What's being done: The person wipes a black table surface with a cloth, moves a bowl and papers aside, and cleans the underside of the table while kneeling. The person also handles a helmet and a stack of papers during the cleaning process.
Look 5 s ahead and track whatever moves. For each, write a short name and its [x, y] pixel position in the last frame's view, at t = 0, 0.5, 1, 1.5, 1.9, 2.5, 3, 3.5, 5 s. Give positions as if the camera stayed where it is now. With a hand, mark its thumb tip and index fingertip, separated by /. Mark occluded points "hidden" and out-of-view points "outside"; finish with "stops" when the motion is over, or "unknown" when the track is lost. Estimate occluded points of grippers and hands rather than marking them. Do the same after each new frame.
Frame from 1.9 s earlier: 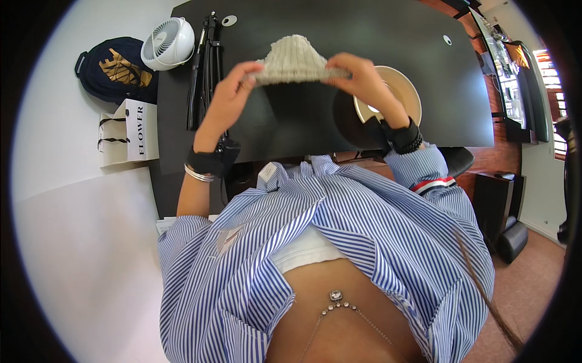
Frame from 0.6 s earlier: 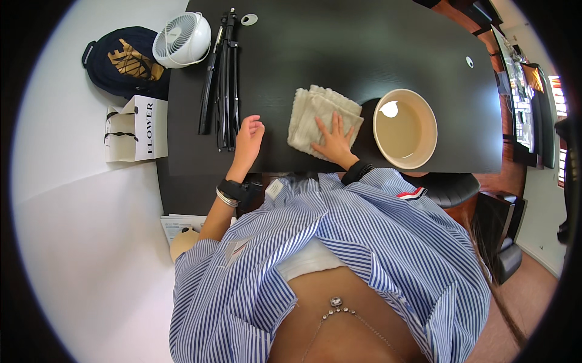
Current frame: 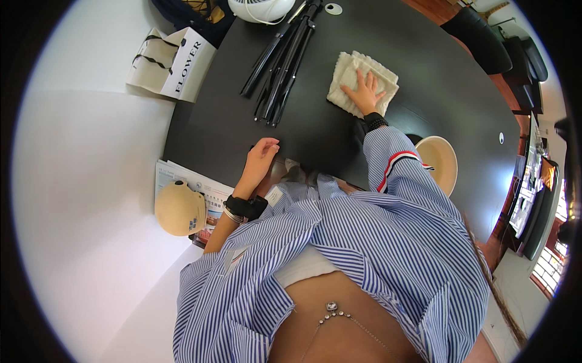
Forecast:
beige cleaning cloth: [362, 84] [329, 121] [342, 167] [365, 181] [367, 178] [366, 180] [370, 174] [417, 150] [445, 161]
beige plastic basin: [436, 165] [436, 165] [436, 165] [436, 165] [438, 170] [438, 167] [414, 134] [376, 115] [362, 116]
left hand: [274, 147]/[277, 142] [295, 141]/[299, 139] [342, 145]/[345, 144] [396, 152]/[392, 146] [404, 155]/[403, 146] [394, 152]/[396, 145] [354, 131]/[356, 119] [321, 126]/[323, 116] [314, 130]/[316, 122]
right hand: [341, 88]/[359, 70] [315, 138]/[311, 120] [334, 181]/[330, 175] [352, 185]/[349, 180] [353, 184]/[351, 178] [355, 186]/[353, 179] [355, 163]/[357, 147] [407, 153]/[418, 141] [436, 156]/[446, 149]

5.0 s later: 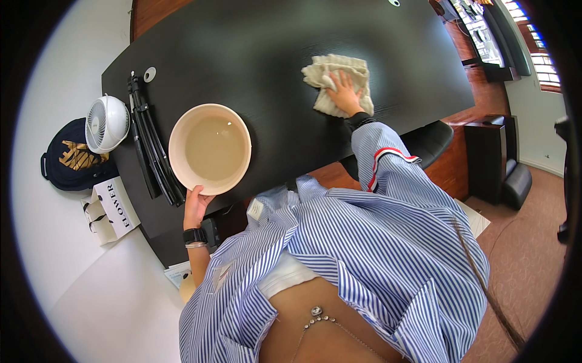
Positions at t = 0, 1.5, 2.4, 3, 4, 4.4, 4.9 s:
beige cleaning cloth: [339, 84] [360, 114] [346, 92] [286, 126] [185, 224] [169, 234] [177, 228]
beige plastic basin: [210, 150] [220, 141] [192, 138] stops
left hand: [201, 186]/[201, 175] [209, 176]/[208, 163] [203, 192]/[205, 183] [216, 274]/[217, 263] [240, 308]/[239, 298] [264, 304]/[264, 296] [264, 300]/[265, 291]
right hand: [326, 90]/[330, 73] [347, 104]/[361, 98] [330, 98]/[334, 81] [274, 148]/[269, 122] [178, 222]/[172, 218] [181, 232]/[170, 233] unknown

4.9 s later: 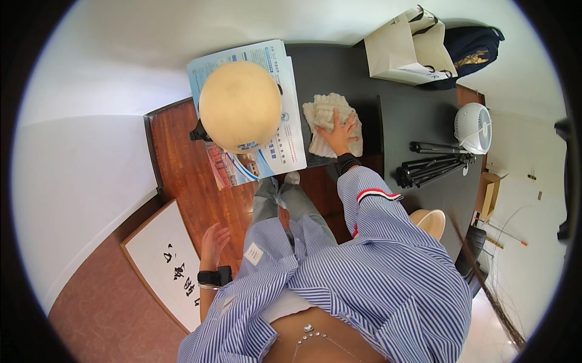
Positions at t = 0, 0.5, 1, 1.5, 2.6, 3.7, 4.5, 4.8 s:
beige cleaning cloth: [330, 139] [328, 148] [342, 95] [343, 66] [343, 86] [367, 105] [322, 138] [336, 120]
left hand: [212, 226]/[219, 224] [219, 223]/[226, 221] [224, 224]/[232, 221] [235, 227]/[241, 223] [228, 229]/[235, 226] [212, 238]/[219, 235] [228, 177]/[234, 176] [228, 168]/[235, 167]

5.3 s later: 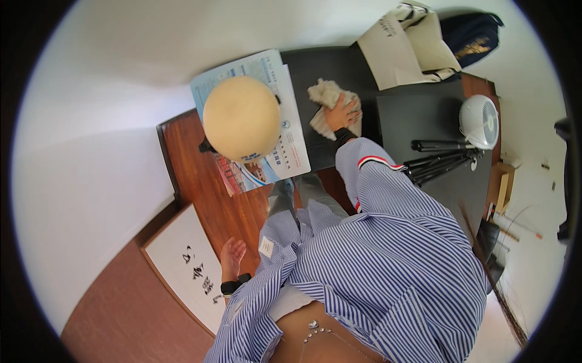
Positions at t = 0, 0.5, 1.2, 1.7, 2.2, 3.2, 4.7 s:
beige cleaning cloth: [335, 108] [326, 90] [326, 91] [324, 99] stops
cream helmet with blue logo: [242, 119] [242, 119] [242, 119] [241, 116] [243, 115] [258, 129] [350, 232]
left hand: [228, 241]/[233, 237] [238, 241]/[243, 237] [213, 210]/[221, 206] [201, 153]/[204, 151] [205, 130]/[226, 134] [207, 130]/[228, 131] [309, 177]/[317, 182]
right hand: [323, 108]/[343, 93] [314, 101]/[323, 79] [316, 104]/[329, 85] [278, 95]/[276, 94] [280, 95]/[279, 95] [309, 108]/[289, 109] [371, 249]/[370, 234]

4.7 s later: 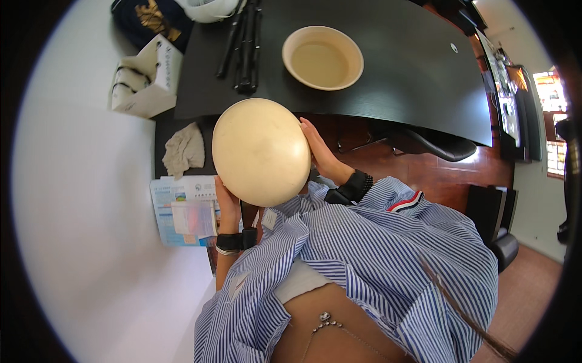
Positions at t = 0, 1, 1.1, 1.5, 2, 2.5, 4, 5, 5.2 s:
beige cleaning cloth: [184, 150] [184, 150] [184, 150] [184, 150] [184, 150] [184, 150] [184, 150] [184, 150] [193, 119]
cream helmet with blue logo: [261, 152] [403, 88] [403, 87] [403, 85] [404, 80] [404, 80] hidden hidden hidden
pink and purple notebook: [193, 218] [193, 218] [193, 218] [193, 218] [193, 218] [193, 218] [196, 204] [192, 218] [193, 236]
left hand: [215, 177]/[229, 166] [361, 82]/[366, 91] [361, 81]/[366, 90] [360, 84]/[366, 91] [355, 93]/[354, 95] [256, 168]/[262, 165] [224, 209]/[227, 214] [213, 226]/[213, 221] [218, 246]/[215, 239]
right hand: [304, 125]/[300, 120] [431, 94]/[412, 96] [430, 93]/[412, 96] [426, 94]/[409, 96] [436, 86]/[436, 85] [318, 71]/[318, 61] [225, 185]/[233, 176] [216, 174]/[223, 173] [204, 127]/[195, 118]

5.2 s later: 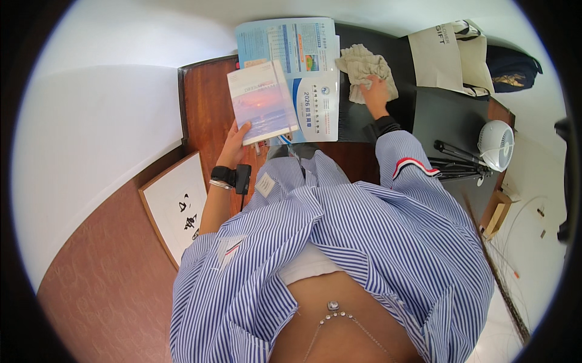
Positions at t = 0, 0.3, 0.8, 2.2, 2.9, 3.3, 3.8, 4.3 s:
beige cleaning cloth: [367, 74] [366, 74] [356, 106] [368, 84] stops
pink and purple notebook: [262, 102] [239, 123] [232, 130] [243, 114] [225, 124] [238, 117] [218, 116] [200, 118]
stack of blue and white brochures: [295, 80] [295, 80] [295, 80] [281, 74] [284, 74] [282, 75] [285, 76] [312, 79]
left hand: [248, 122]/[249, 113] [230, 146]/[230, 137] [226, 152]/[225, 144] [234, 136]/[233, 127] [219, 146]/[217, 136] [228, 136]/[228, 126] [210, 140]/[209, 130] [196, 144]/[194, 133]
right hand: [359, 85]/[368, 76] [362, 87]/[368, 71] [351, 117]/[359, 104] [313, 99]/[337, 99] [320, 94]/[325, 96] [320, 90]/[322, 91] [322, 88]/[320, 88] [352, 94]/[349, 90]

